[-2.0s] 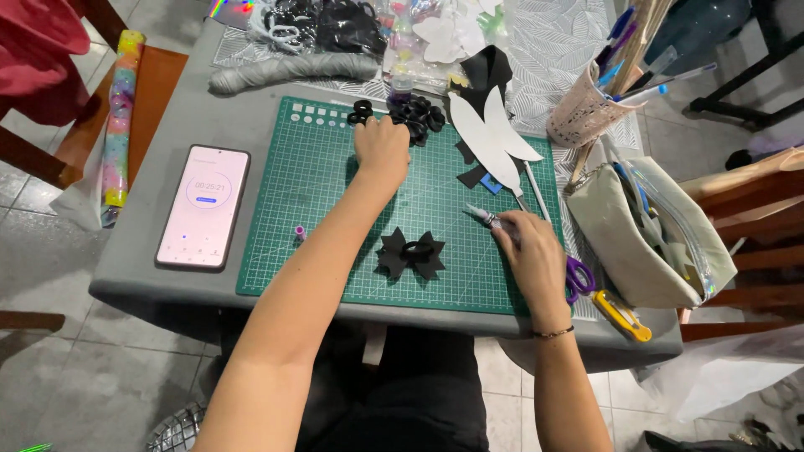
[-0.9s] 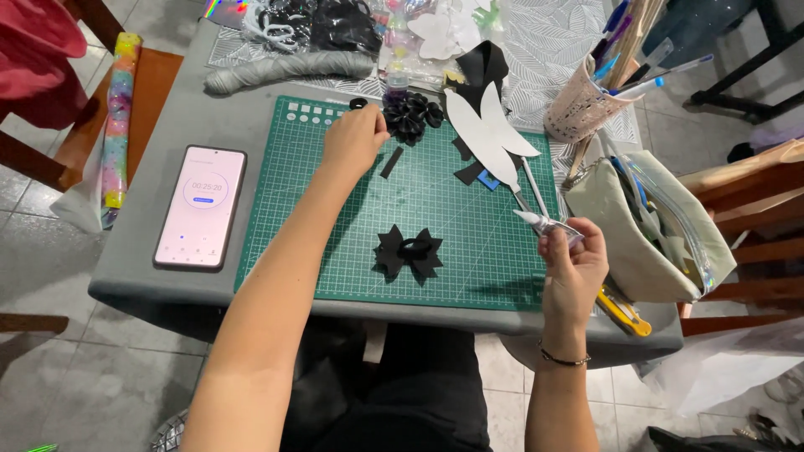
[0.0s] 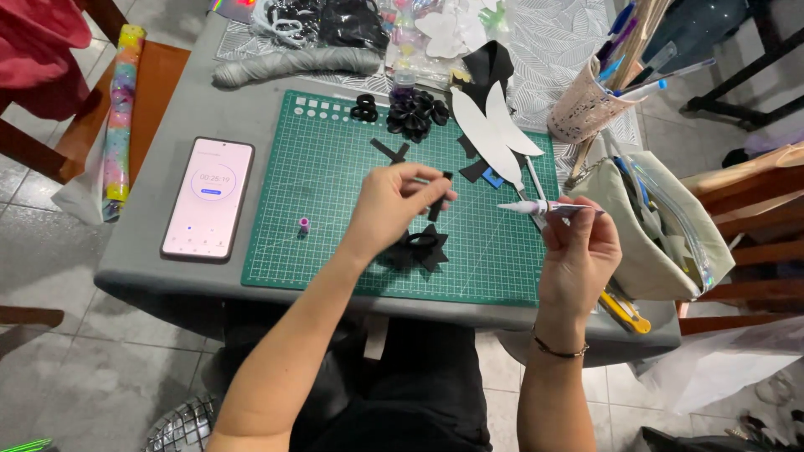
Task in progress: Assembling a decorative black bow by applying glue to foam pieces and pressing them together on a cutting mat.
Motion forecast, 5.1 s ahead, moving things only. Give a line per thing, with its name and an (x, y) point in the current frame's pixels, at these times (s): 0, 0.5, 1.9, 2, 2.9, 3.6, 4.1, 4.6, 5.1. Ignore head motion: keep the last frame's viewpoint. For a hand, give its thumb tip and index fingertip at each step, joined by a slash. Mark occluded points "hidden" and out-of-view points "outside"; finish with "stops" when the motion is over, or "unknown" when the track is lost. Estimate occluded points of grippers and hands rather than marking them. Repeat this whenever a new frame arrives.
black bow with hair tie: (417, 249) (417, 249) (417, 249) (417, 249) (417, 249) (417, 249) (413, 246) (412, 250) (430, 260)
glue tube: (548, 208) (530, 224) (528, 229) (528, 231) (492, 220) stops
narrow black strip: (440, 197) (457, 236) (460, 237) (460, 237) (410, 260) (437, 279) (458, 230) (452, 210) (462, 202)
left hand: (451, 186)/(449, 181) (465, 228)/(467, 220) (463, 239)/(466, 226) (465, 238)/(467, 227) (409, 260)/(407, 254) (432, 279)/(437, 274) (405, 272)/(403, 220) (405, 275)/(404, 220) (426, 281)/(441, 258)
right hand: (592, 213)/(582, 203) (580, 230)/(572, 225) (579, 241)/(579, 241) (580, 241)/(581, 243) (513, 227)/(511, 212) (443, 284)/(443, 285) (443, 251)/(454, 219) (439, 245)/(450, 207) (454, 235)/(457, 205)

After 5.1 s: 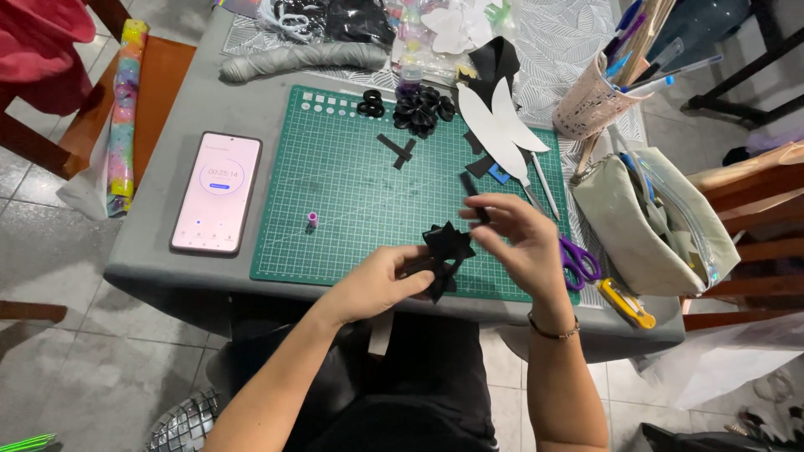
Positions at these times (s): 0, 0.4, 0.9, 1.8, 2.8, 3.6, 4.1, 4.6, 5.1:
black bow with hair tie: (442, 256) (439, 252) (441, 255) (448, 256) (447, 251) (449, 250) (450, 251) (456, 249) (460, 254)
narrow black strip: (475, 198) (517, 245) (461, 262) hidden hidden hidden hidden hidden hidden
left hand: (439, 277)/(453, 254) (438, 272)/(447, 240) (442, 271)/(448, 246) (448, 271)/(451, 264) (451, 248)/(456, 243) (450, 245)/(452, 238) (451, 247)/(455, 240) (452, 251)/(446, 235) (456, 257)/(446, 245)
right hand: (467, 231)/(470, 202) (525, 254)/(526, 244) (459, 261)/(475, 259) (461, 258)/(479, 260) (457, 256)/(473, 256) (457, 251)/(472, 239) (450, 255)/(464, 236) (469, 250)/(458, 250) (456, 257)/(452, 250)

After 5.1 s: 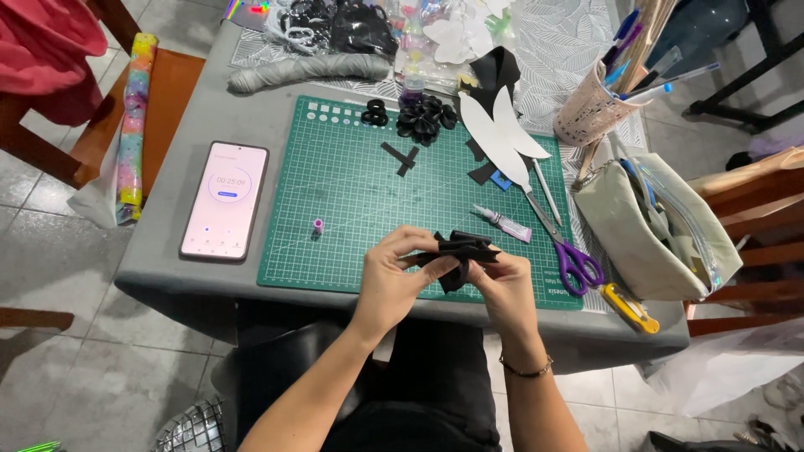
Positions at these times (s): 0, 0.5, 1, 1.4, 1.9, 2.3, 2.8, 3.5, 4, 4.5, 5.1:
black bow with hair tie: (460, 257) (459, 257) (462, 256) (470, 255) (479, 256) (484, 264) (478, 259) (484, 256) (493, 259) (488, 260) (491, 265)
left hand: (456, 261)/(447, 249) (458, 260)/(439, 242) (459, 258)/(448, 250) (458, 256)/(454, 258) (464, 263)/(460, 256) (443, 269)/(434, 227) (449, 255)/(441, 224) (463, 253)/(461, 230) (482, 258)/(476, 247) (479, 270)/(480, 258) (480, 343)/(478, 284)
right hand: (456, 261)/(452, 254) (448, 254)/(445, 252) (448, 252)/(451, 251) (463, 255)/(470, 250) (468, 255)/(477, 244) (477, 262)/(483, 253) (469, 259)/(485, 238) (473, 259)/(510, 231) (478, 255)/(529, 243) (489, 262)/(524, 254) (496, 273)/(525, 255)

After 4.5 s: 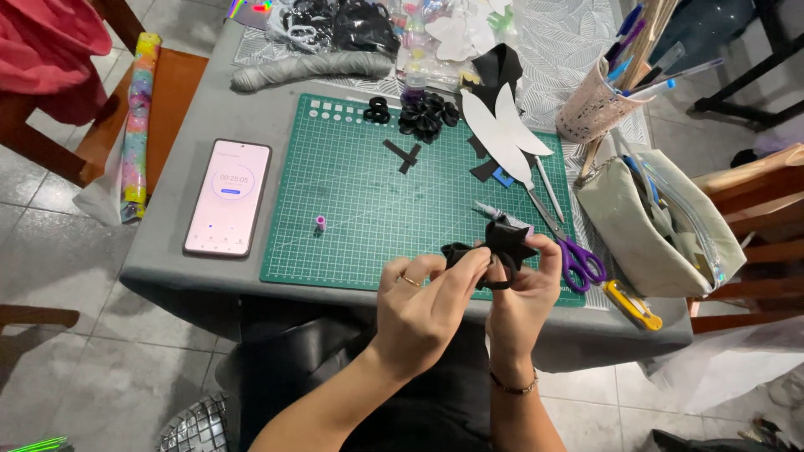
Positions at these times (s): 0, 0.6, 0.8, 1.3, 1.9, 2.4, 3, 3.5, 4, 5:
black bow with hair tie: (490, 254) (493, 260) (498, 264) (501, 282) (493, 347) (483, 362) (481, 357) (465, 279) (453, 274) (460, 269)
left hand: (481, 263)/(483, 251) (483, 335)/(480, 277) (474, 339)/(477, 279) (452, 289)/(441, 279) (474, 347)/(484, 349) (467, 348)/(470, 374) (465, 363)/(462, 375) (459, 295)/(449, 269) (469, 286)/(451, 254) (459, 275)/(457, 255)
right hand: (492, 256)/(527, 249) (498, 267)/(527, 249) (501, 270)/(529, 251) (500, 281)/(540, 275) (534, 390)/(551, 397) (542, 410)/(500, 375) (545, 410)/(495, 373) (471, 288)/(522, 258) (453, 280)/(500, 246) (468, 272)/(503, 231)

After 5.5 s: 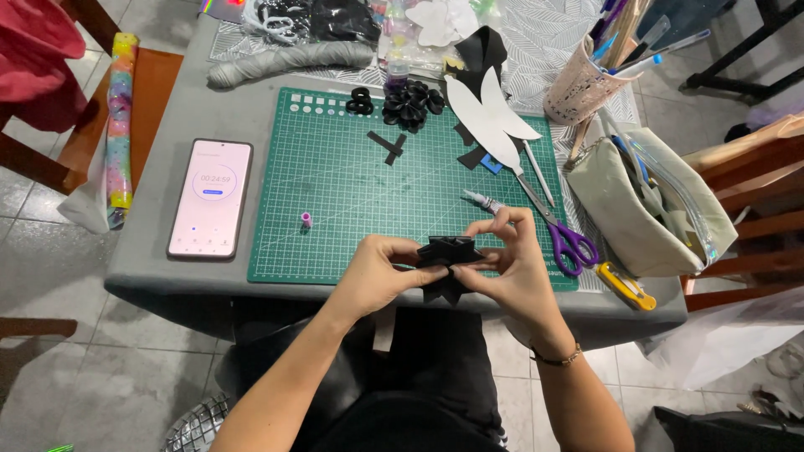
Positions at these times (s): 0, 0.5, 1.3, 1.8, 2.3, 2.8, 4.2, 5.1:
black bow with hair tie: (448, 265) (450, 274) (443, 261) (434, 244) (449, 239) (447, 237) (454, 249) (455, 249)
purple-handled scissors: (553, 225) (553, 225) (553, 225) (554, 223) (571, 237) (482, 318) (467, 313) (475, 310)
left hand: (447, 275)/(443, 261) (451, 282)/(450, 264) (448, 271)/(437, 254) (441, 248)/(431, 244) (448, 242)/(448, 240) (447, 240)/(447, 239) (457, 253)/(447, 260) (455, 253)/(450, 253)
right hand: (453, 273)/(496, 230) (455, 280)/(484, 218) (447, 270)/(497, 246) (561, 243)/(581, 228) (588, 288)/(602, 242) (456, 352)/(495, 340) (444, 340)/(461, 334) (453, 338)/(467, 339)

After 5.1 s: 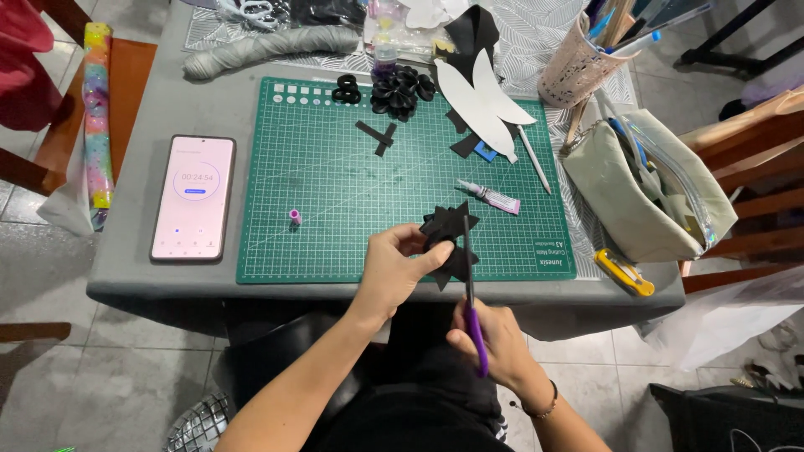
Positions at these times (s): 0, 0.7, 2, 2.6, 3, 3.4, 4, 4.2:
black bow with hair tie: (450, 242) (381, 235) (431, 261) (434, 274) (431, 282) (429, 298) (430, 317) (422, 315)
purple-handled scissors: (471, 305) (555, 247) stops
left hand: (449, 246)/(444, 246) (390, 237)/(378, 235) (435, 274)/(426, 258) (426, 289)/(424, 280) (436, 294)/(434, 271) (444, 309)/(441, 291) (429, 317)/(425, 305) (402, 318)/(420, 305)
right hand: (450, 333)/(465, 333) (504, 251)/(490, 228) (434, 269)/(466, 247) (437, 280)/(477, 250) (437, 286)/(481, 259) (449, 300)/(495, 272) (519, 265)/(537, 257) (522, 190)/(521, 182)

